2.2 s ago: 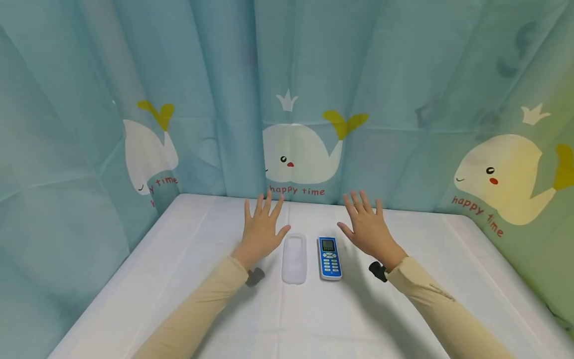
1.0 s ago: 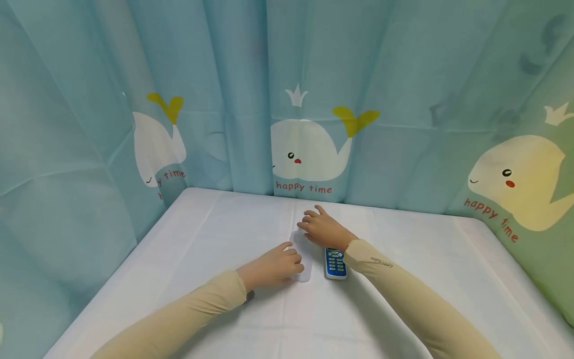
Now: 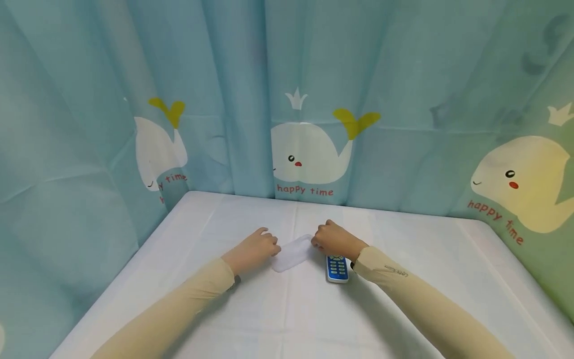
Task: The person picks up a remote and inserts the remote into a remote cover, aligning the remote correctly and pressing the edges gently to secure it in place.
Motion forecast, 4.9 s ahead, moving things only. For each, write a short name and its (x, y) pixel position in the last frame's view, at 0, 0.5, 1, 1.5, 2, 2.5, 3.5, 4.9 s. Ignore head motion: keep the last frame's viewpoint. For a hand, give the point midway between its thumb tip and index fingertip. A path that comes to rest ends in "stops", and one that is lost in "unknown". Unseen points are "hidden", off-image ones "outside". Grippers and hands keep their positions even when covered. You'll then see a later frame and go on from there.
blue and white remote control: (336, 262) (336, 262) (334, 260) (339, 256) (342, 256) (348, 244) (344, 238) (338, 239)
left hand: (271, 254) (267, 244) (282, 248) (303, 250) (309, 249) (308, 250) (326, 232) (322, 238)
right hand: (318, 249) (319, 267) (322, 266) (340, 268) (348, 260) (355, 247) (353, 240) (343, 240)

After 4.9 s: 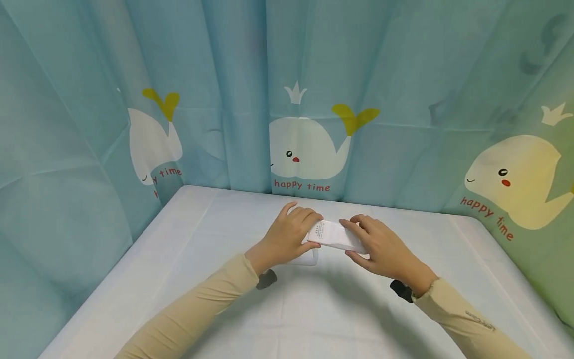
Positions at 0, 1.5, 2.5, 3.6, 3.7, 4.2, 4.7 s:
blue and white remote control: (336, 235) (327, 253) (328, 248) (322, 251) stops
left hand: (321, 234) (304, 243) (305, 238) (287, 257) (288, 256) (300, 240) (304, 239)
right hand: (342, 236) (335, 258) (333, 251) (330, 254) stops

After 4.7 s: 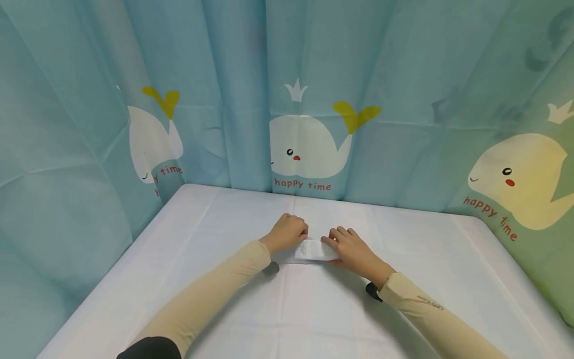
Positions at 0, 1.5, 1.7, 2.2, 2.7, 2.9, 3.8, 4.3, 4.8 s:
translucent silicone remote cover: (290, 254) (292, 252) (288, 253) (291, 253) (293, 244) (293, 245) (291, 248) (291, 250) (294, 237)
left hand: (305, 238) (300, 249) (302, 237) (308, 237) (293, 251) (291, 248) (296, 241) (305, 236) (295, 246)
right hand: (326, 254) (325, 254) (323, 252) (320, 250) (322, 249) (322, 250) (319, 250) (317, 249) (318, 245)

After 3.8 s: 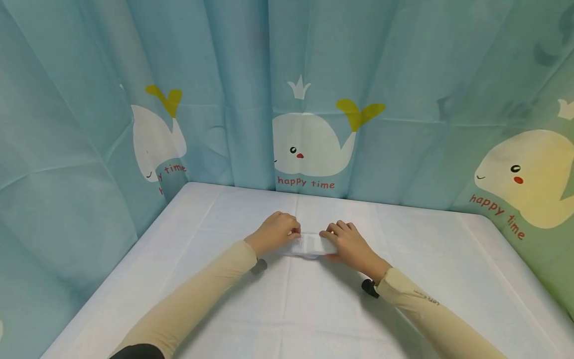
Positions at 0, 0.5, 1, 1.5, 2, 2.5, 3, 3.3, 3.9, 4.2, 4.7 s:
translucent silicone remote cover: (294, 246) (294, 248) (297, 235) (293, 234) (298, 240) (289, 255) (291, 254) (293, 253) (294, 249) (296, 247) (297, 244)
left hand: (299, 239) (308, 234) (298, 245) (299, 241) (299, 244) (307, 237) (308, 237) (308, 235) (307, 236) (300, 253) (306, 254)

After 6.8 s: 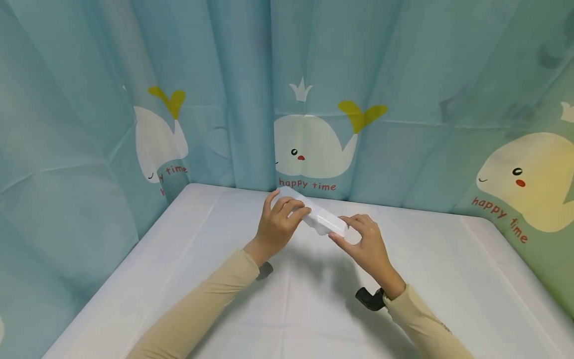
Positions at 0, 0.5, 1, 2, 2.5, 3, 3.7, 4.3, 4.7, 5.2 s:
blue and white remote control: (322, 217) (321, 224) (325, 206) (318, 215) (318, 209) (327, 200) (318, 207) (320, 217) (320, 219) (320, 225)
translucent silicone remote cover: (303, 208) (306, 221) (309, 197) (305, 203) (307, 197) (318, 193) (312, 201) (315, 215) (316, 218) (317, 224)
left hand: (305, 210) (309, 216) (318, 221) (324, 215) (331, 214) (329, 220) (334, 212) (312, 212) (304, 217) (320, 220)
right hand: (335, 228) (339, 225) (338, 222) (333, 224) (333, 220) (339, 214) (332, 220) (343, 222) (340, 228) (337, 234)

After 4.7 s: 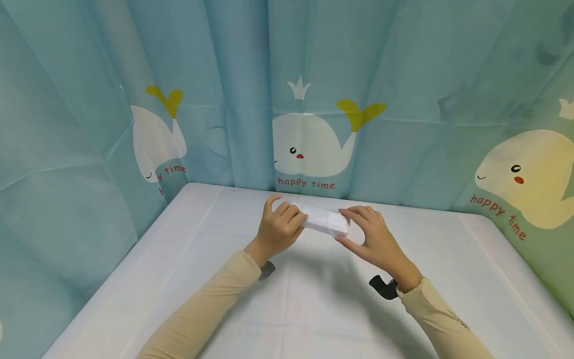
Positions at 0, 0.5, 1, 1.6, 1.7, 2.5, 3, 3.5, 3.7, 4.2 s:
blue and white remote control: (318, 217) (319, 224) (320, 226) (321, 201) (320, 202) (324, 209) (316, 221) (317, 222) (319, 211) (316, 209)
translucent silicone remote cover: (315, 217) (316, 223) (318, 226) (319, 200) (319, 201) (322, 209) (318, 221) (320, 223) (321, 213) (318, 210)
left hand: (303, 216) (319, 219) (326, 219) (325, 223) (326, 224) (316, 207) (312, 210) (318, 215) (329, 234) (332, 237)
right hand: (339, 227) (336, 232) (330, 235) (340, 218) (339, 219) (345, 220) (341, 228) (341, 233) (341, 229) (339, 227)

